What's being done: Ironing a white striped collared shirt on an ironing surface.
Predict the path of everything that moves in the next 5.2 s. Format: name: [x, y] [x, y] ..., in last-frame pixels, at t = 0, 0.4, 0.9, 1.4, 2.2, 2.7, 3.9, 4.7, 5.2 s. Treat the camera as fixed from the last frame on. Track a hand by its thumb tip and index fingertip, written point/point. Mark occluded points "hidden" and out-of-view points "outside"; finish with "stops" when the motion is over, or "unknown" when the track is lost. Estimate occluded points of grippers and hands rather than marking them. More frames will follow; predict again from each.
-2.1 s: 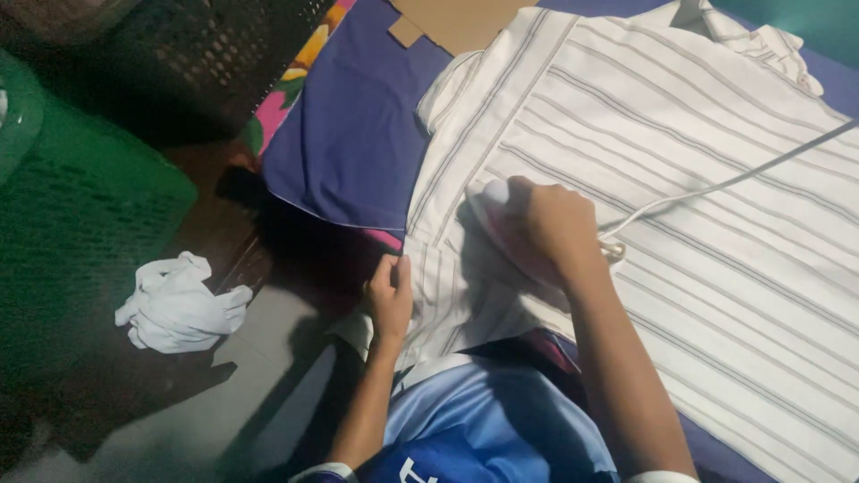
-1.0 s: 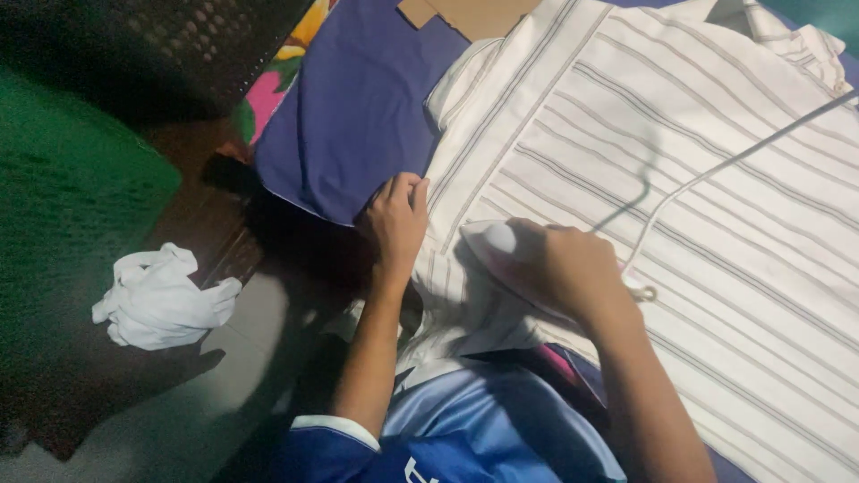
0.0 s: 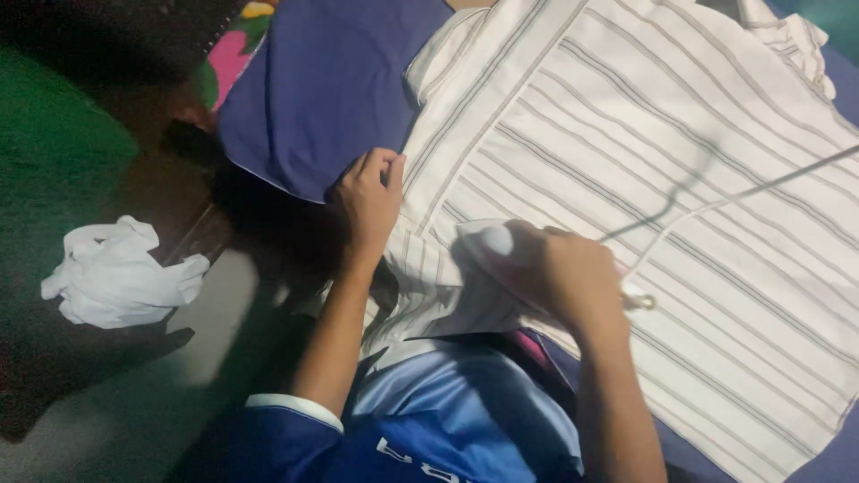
pink and white clothes iron: [523, 271] [542, 306] [800, 463] [743, 321] [822, 477] [658, 288] [502, 218] [480, 247] [501, 211]
left hand: [404, 155]/[393, 163] [401, 156]/[392, 161] [424, 164]/[418, 164] [646, 209]/[661, 169] [610, 215]/[616, 171] [445, 187]/[436, 195] [430, 250]/[424, 250] [422, 268]/[420, 259] [424, 268]/[426, 273]
right hand: [524, 267]/[529, 259] [526, 302]/[540, 264] [817, 443]/outside [743, 303]/[781, 258] [823, 451]/[852, 399] [657, 276]/[647, 220] [501, 192]/[507, 171] [458, 233]/[449, 183] [489, 187]/[481, 141]

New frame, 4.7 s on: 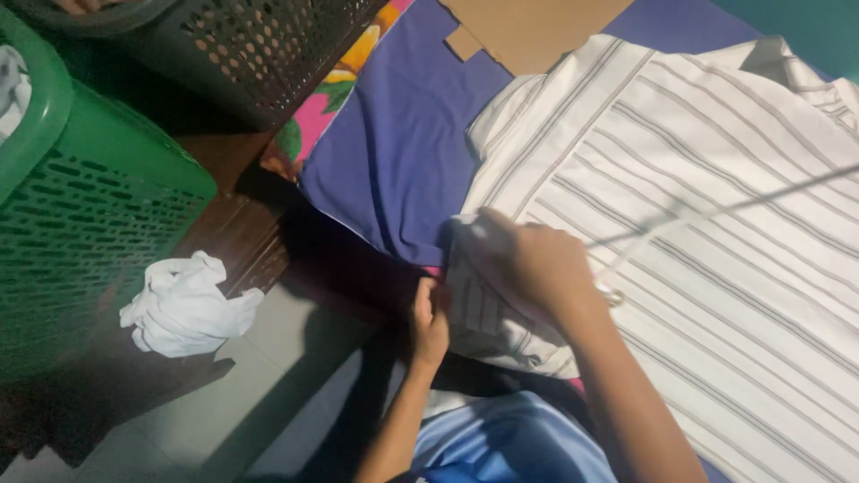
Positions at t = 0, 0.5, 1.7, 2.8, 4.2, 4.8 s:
pink and white clothes iron: [510, 271] [531, 238] [609, 281] [596, 276] [610, 248] [537, 186]
left hand: [445, 289]/[443, 281] [448, 289]/[449, 295] [446, 277]/[437, 282] [503, 105]/[494, 84] [499, 86]/[492, 74] [501, 84]/[488, 71]
right hand: [490, 256]/[484, 208] [521, 214]/[515, 171] [587, 258]/[583, 208] [593, 242]/[609, 201] [605, 209]/[626, 187] [536, 136]/[555, 126]

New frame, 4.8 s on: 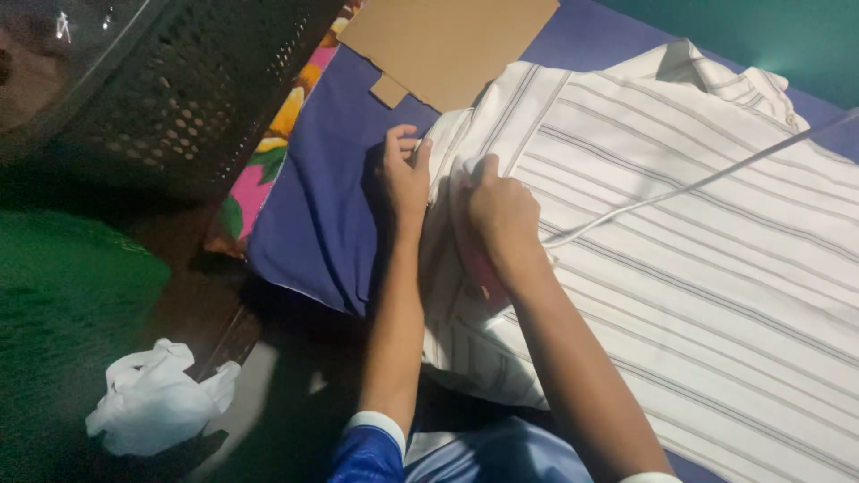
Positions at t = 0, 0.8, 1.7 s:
pink and white clothes iron: [483, 231] [598, 185] [562, 152]
right hand: [471, 185]/[488, 171] [585, 175]/[572, 143] [550, 149]/[542, 137]

